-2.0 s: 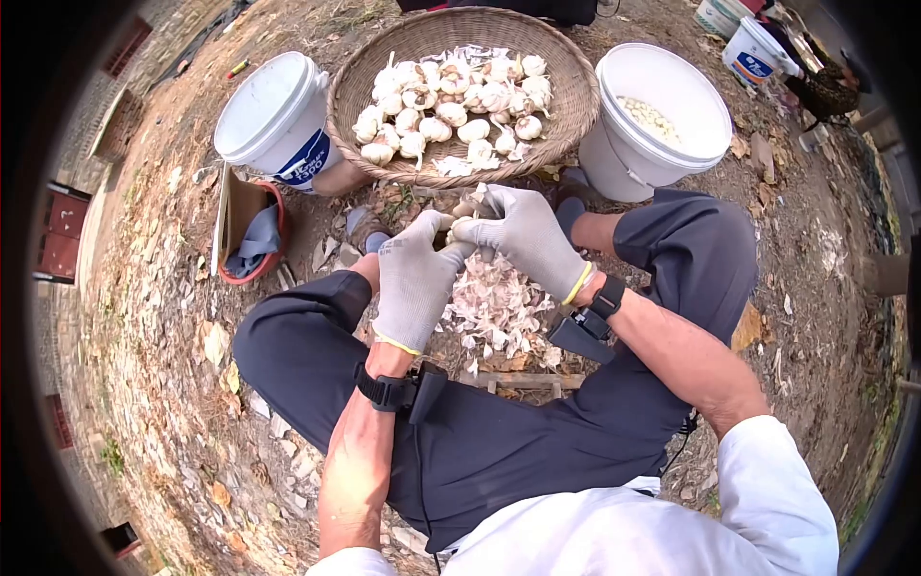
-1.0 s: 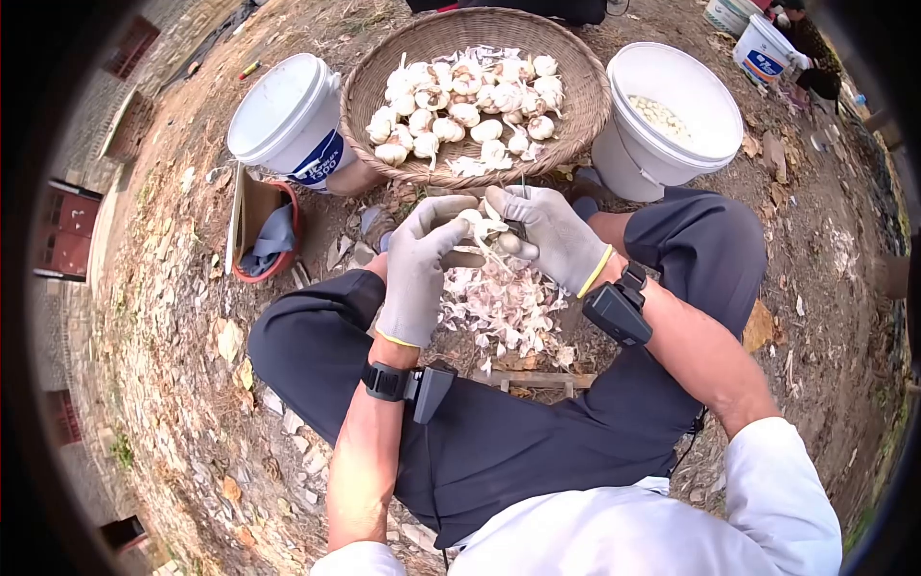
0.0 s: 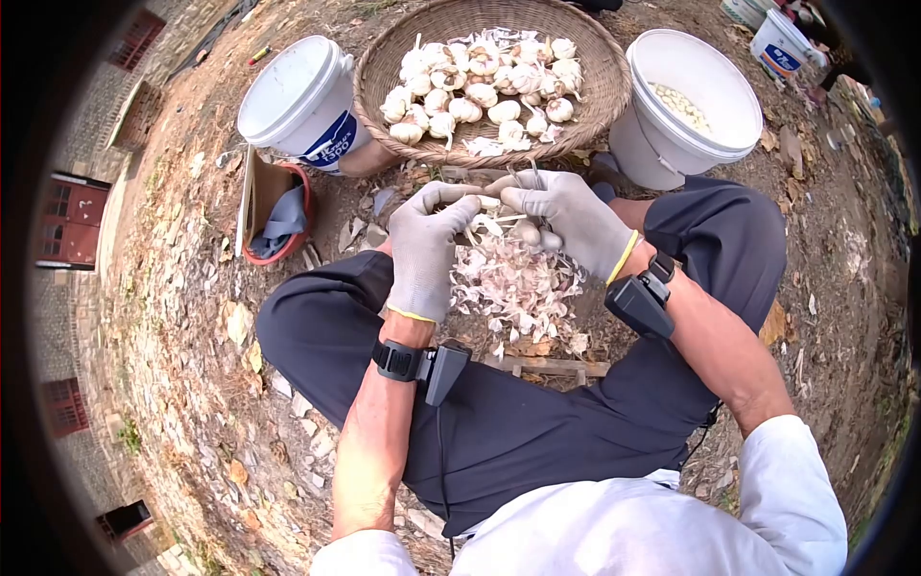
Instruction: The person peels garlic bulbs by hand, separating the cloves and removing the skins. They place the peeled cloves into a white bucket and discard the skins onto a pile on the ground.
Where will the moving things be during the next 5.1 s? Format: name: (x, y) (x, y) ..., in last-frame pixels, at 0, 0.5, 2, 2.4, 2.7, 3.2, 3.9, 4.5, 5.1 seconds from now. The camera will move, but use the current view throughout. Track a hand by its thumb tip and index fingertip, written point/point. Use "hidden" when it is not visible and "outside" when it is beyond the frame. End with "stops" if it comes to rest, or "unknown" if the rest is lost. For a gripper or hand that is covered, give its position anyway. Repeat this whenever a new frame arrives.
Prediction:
small metal knife: (535, 174) hidden (501, 213) (508, 181) (510, 177) (522, 189) (534, 182) (544, 158) (537, 173)
left hand: (473, 198)/(481, 194) (459, 192)/(462, 187) (453, 195)/(463, 196) (471, 204)/(474, 208) (470, 198)/(475, 203) (486, 209)/(475, 212) (481, 199)/(473, 204) (465, 191)/(469, 203) (498, 217)/(488, 175)
right hand: (506, 187)/(498, 197) (496, 203)/(501, 224) (495, 225)/(500, 214) (494, 208)/(498, 210) (499, 196)/(501, 204) (493, 207)/(492, 212) (501, 204)/(500, 203) (525, 172)/(518, 173) (504, 195)/(506, 195)

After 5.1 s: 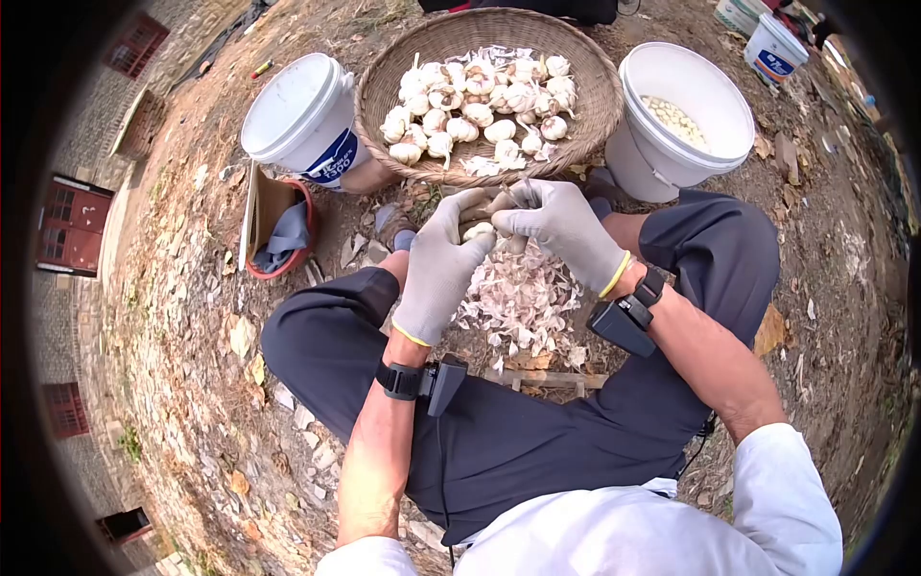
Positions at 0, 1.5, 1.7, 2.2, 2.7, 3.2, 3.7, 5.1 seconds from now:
partly peeled garlic cloves: (481, 232) (497, 217) (500, 218) (485, 222) (477, 233) (487, 228) (471, 219) (478, 228)
small metal knife: (530, 193) hidden hidden hidden hidden (517, 199) hidden (504, 221)
left hand: (493, 236)/(483, 195) (489, 241)/(490, 202) (491, 244)/(490, 203) (488, 230)/(489, 213) (492, 232)/(494, 220) (475, 223)/(480, 219) (457, 215)/(461, 213) (460, 223)/(466, 218)
right hand: (498, 215)/(500, 215) (492, 213)/(497, 235) (493, 210)/(498, 238) (498, 200)/(506, 225) (494, 217)/(498, 228) (503, 211)/(498, 219) (489, 217)/(493, 249) (490, 246)/(495, 249)

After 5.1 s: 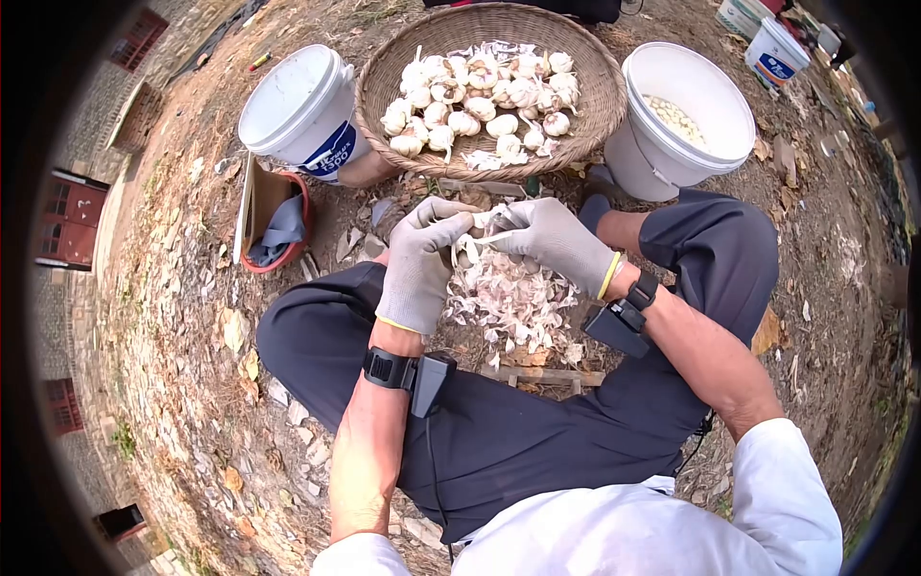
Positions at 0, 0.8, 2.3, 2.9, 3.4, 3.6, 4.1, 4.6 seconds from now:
partly peeled garlic cloves: (481, 222) (480, 225) (457, 224) (473, 210) (476, 200) (488, 201) (489, 204) (479, 187)
small metal knife: (507, 216) (504, 199) (581, 199) (565, 139) (524, 175) (533, 179) (527, 184) (513, 190)
left hand: (464, 216)/(470, 212) (473, 217)/(475, 220) (482, 215)/(480, 230) (487, 213)/(491, 205) (483, 200)/(475, 177) (495, 206)/(490, 171) (500, 213)/(491, 192) (478, 184)/(488, 211)
right hand: (492, 241)/(497, 244) (487, 220)/(491, 222) (579, 148)/(558, 156) (549, 153)/(538, 152) (500, 192)/(498, 200) (505, 192)/(503, 199) (502, 191)/(505, 209) (494, 193)/(507, 204)

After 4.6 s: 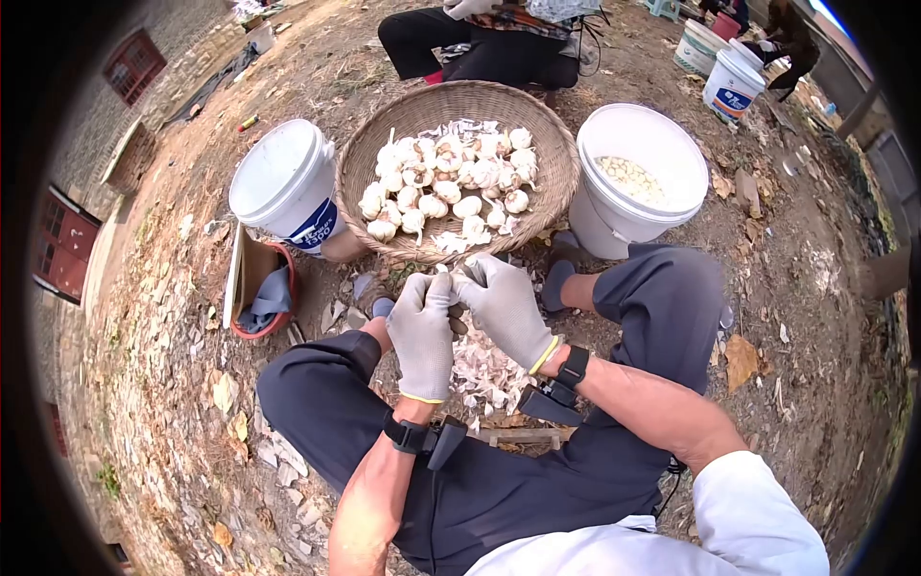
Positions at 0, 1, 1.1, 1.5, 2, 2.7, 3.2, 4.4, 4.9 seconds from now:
small metal knife: (473, 274) (464, 262) (467, 258) (488, 245) (469, 266) (453, 275) (457, 285) hidden hidden
left hand: (442, 272)/(452, 294) (426, 270)/(436, 299) (429, 267)/(440, 295) (428, 265)/(444, 282) (405, 267)/(423, 273) (419, 274)/(428, 269) (428, 280)/(434, 277) (450, 300)/(445, 277) (423, 284)/(430, 268)
right hand: (456, 278)/(469, 286) (445, 267)/(452, 284) (446, 264)/(448, 281) (466, 254)/(469, 268) (460, 284)/(475, 279) (455, 291)/(470, 273) (461, 295)/(474, 287) (463, 299)/(470, 303) (464, 297)/(473, 315)

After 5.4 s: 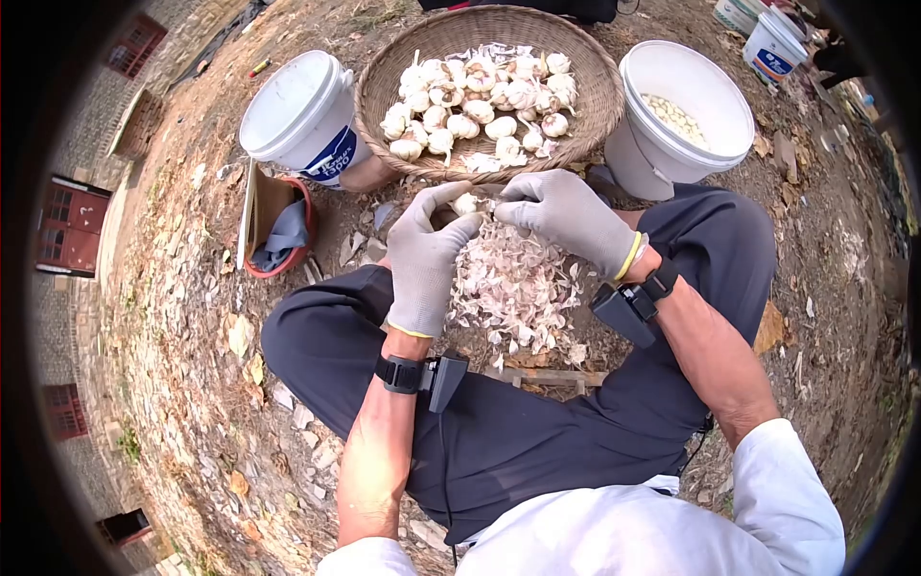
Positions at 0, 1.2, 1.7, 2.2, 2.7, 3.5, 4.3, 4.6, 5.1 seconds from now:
partly peeled garlic cloves: (465, 204) (469, 208) (488, 221) (490, 224) (498, 203) (497, 219) (482, 231) (469, 232) (475, 234)
small metal knife: hidden (510, 206) (507, 205) (513, 198) (525, 181) (525, 189) (512, 210) (521, 205) (535, 190)
left hand: (477, 219)/(470, 194) (469, 207)/(476, 192) (488, 230)/(481, 187) (481, 221)/(490, 195) (491, 208)/(497, 205) (494, 228)/(495, 238) (488, 230)/(481, 237) (474, 225)/(466, 229) (487, 236)/(472, 239)
right hand: (498, 213)/(511, 212) (506, 222)/(516, 211) (501, 232)/(498, 209) (508, 222)/(510, 214) (508, 199)/(508, 201) (498, 200)/(497, 213) (491, 232)/(485, 237) (497, 223)/(493, 225) (511, 209)/(507, 207)

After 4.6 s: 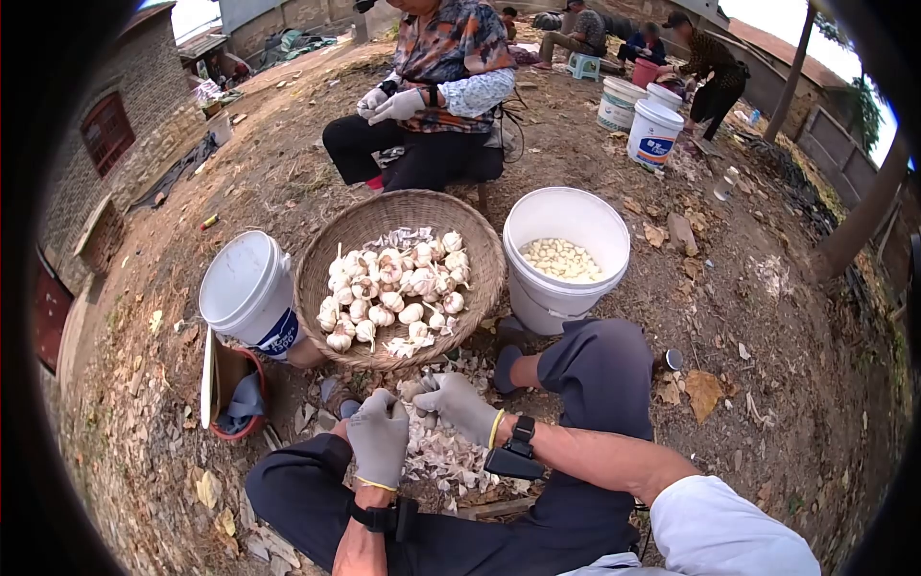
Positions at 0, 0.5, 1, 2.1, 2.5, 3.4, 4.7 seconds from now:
partly peeled garlic cloves: (394, 408) (399, 409) (405, 401) (404, 402) (409, 394) (402, 400) (387, 395)
small metal knife: (429, 382) (437, 368) (428, 377) (427, 383) (429, 374) (422, 375) (408, 415)
left hand: (397, 402)/(392, 405) (408, 409)/(398, 412) (418, 413)/(417, 399) (417, 414)/(399, 382) (410, 401)/(407, 390) (399, 404)/(398, 394) (384, 395)/(384, 388)
right hand: (413, 398)/(411, 400) (422, 386)/(419, 385) (415, 396)/(414, 396) (409, 400)/(419, 405) (408, 385)/(423, 395) (407, 393)/(416, 401) (400, 421)/(408, 407)

